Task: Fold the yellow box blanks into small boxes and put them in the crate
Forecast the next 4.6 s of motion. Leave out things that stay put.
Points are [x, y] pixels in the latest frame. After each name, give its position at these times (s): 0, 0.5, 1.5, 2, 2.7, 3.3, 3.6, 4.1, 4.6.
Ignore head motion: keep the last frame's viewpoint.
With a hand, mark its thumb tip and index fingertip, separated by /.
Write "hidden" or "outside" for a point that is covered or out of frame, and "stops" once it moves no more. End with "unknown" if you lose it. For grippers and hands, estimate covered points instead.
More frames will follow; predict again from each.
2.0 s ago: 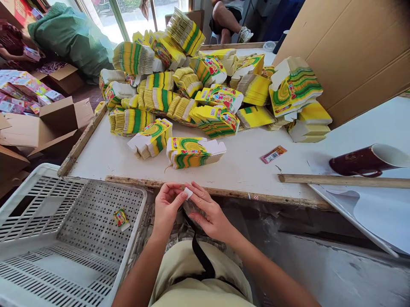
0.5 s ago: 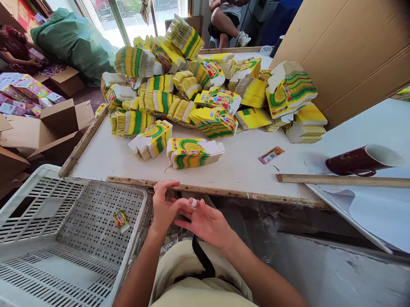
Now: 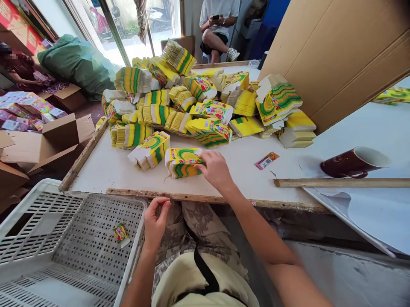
small yellow box: [186, 155] [177, 183] [166, 203] [173, 211] [179, 216] [175, 214] [179, 212] [118, 224] [104, 238]
small yellow box: hidden hidden hidden hidden hidden hidden hidden [188, 155] [168, 201]
left hand: [169, 203]/[168, 201] [177, 203]/[172, 188] [159, 202]/[163, 196] [180, 236]/[168, 193] [184, 222]/[180, 202] [179, 222]/[176, 196] [182, 219]/[179, 193] [126, 225]/[112, 210] [174, 205]/[173, 186]
right hand: [196, 162]/[197, 160] [191, 184]/[195, 185] [178, 208]/[178, 211] [186, 212]/[178, 214] [182, 211]/[174, 201] [185, 219]/[178, 218] [184, 220]/[179, 212] [198, 161]/[198, 156] [184, 201]/[189, 203]

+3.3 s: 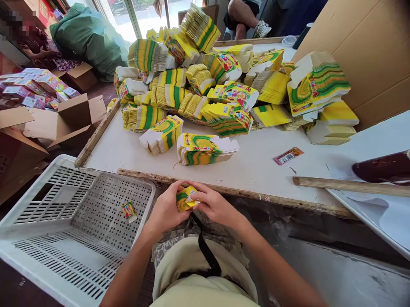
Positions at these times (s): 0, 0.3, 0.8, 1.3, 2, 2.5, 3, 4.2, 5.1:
small yellow box: [186, 199] [190, 197] [127, 202] [115, 214] stops
small yellow box: hidden hidden [201, 141] [178, 186] [175, 191] [183, 197] [185, 202] [124, 205] [144, 196]
small yellow box: hidden hidden hidden hidden hidden hidden hidden [199, 138] [169, 185]
left hand: [187, 207]/[186, 182] [190, 205]/[189, 179] [136, 204]/[123, 189] [185, 190]/[184, 172] [167, 188]/[170, 187] [191, 207]/[181, 185] [190, 209]/[185, 189] [130, 204]/[113, 192] [159, 187]/[174, 178]
right hand: [193, 205]/[187, 203] [192, 206]/[187, 197] [211, 148]/[212, 143] [194, 188]/[199, 190] [189, 192]/[198, 198] [191, 200]/[195, 174] [187, 207]/[179, 191] [214, 148]/[211, 135] [182, 192]/[183, 193]

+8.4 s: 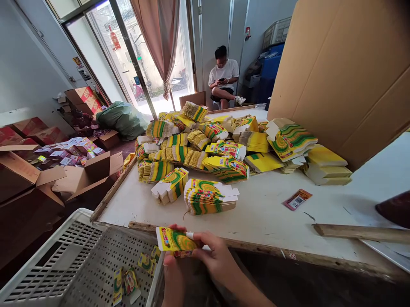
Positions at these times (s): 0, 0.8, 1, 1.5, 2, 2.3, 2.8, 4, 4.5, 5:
small yellow box: [176, 240] [179, 248] [184, 245] [200, 260] [195, 260] [195, 261] [197, 258] [124, 254] stops
small yellow box: hidden hidden hidden hidden hidden hidden hidden [202, 190] [199, 196] [183, 232]
left hand: [167, 252]/[175, 231] [168, 242]/[173, 243] [154, 239]/[172, 228] [204, 271]/[193, 236] [202, 273]/[190, 241] [197, 275]/[193, 254] [202, 272]/[199, 249] [173, 255]/[171, 242] [198, 250]/[196, 227] [170, 234]/[184, 222]
right hand: [193, 247]/[189, 245] [190, 256]/[197, 266] [203, 243]/[195, 247] [200, 246]/[196, 226] [200, 269]/[182, 261] [209, 273]/[193, 270] [202, 274]/[192, 267] [215, 202]/[210, 195] [212, 214]/[204, 201] [192, 248]/[192, 241]

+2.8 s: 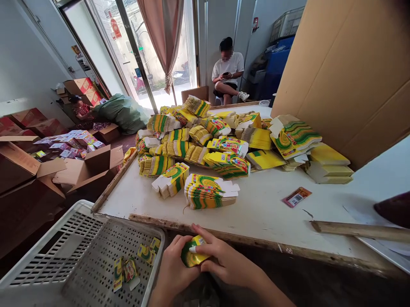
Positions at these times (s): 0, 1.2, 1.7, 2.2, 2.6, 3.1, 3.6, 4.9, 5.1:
small yellow box: [195, 251] [125, 245] stops
small yellow box: hidden [203, 185] [199, 191] [183, 225] [193, 245] [200, 250] [193, 243] [123, 241] [137, 248]
left hand: [200, 264]/[198, 242] [173, 247]/[171, 235] [197, 243]/[196, 222] [170, 227]/[184, 216] [188, 270]/[184, 221] [202, 260]/[194, 235] [197, 251]/[184, 231] [150, 244]/[142, 232] [174, 229]/[169, 216]
right hand: [200, 266]/[191, 259] [215, 197]/[210, 191] [211, 209]/[204, 196] [192, 241]/[191, 234] [203, 237]/[199, 243] [192, 239]/[186, 228] [199, 245]/[187, 239] [215, 197]/[211, 189] [215, 197]/[210, 191]

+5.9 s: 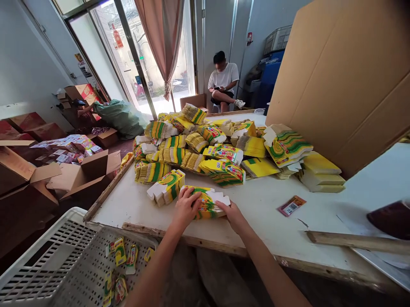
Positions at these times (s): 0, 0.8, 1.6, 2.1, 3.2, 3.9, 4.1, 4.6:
stack of yellow box blanks: [206, 203] [199, 218] [198, 213] stops
small yellow box: hidden hidden [169, 237] [170, 240] [188, 270] [180, 266] [183, 266] [146, 262]
left hand: [199, 200]/[201, 195] [194, 218]/[196, 209] [161, 232]/[164, 213] unknown
right hand: [215, 201]/[214, 198] [209, 220]/[202, 213] [192, 253]/[187, 232] [184, 249]/[182, 246] [186, 254]/[178, 240] [195, 267]/[185, 257] [199, 277]/[191, 270] [198, 228]/[199, 209]

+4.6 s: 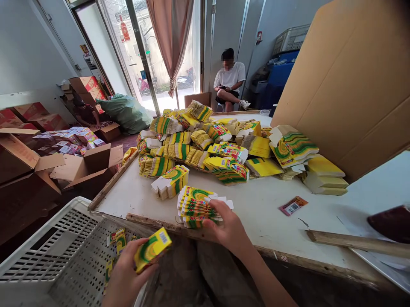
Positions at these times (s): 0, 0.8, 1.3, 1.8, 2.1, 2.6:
small yellow box: [152, 249] hidden hidden hidden hidden [100, 272]
small yellow box: hidden [160, 241] [179, 238] [179, 253] [186, 261] [180, 256]
left hand: [153, 260]/[149, 242] [155, 237]/[168, 223] unknown
right hand: [204, 220]/[205, 202] [177, 266]/[183, 243] [177, 243]/[179, 237] [181, 258]/[181, 233] [179, 250]/[175, 232] [183, 264]/[173, 244]

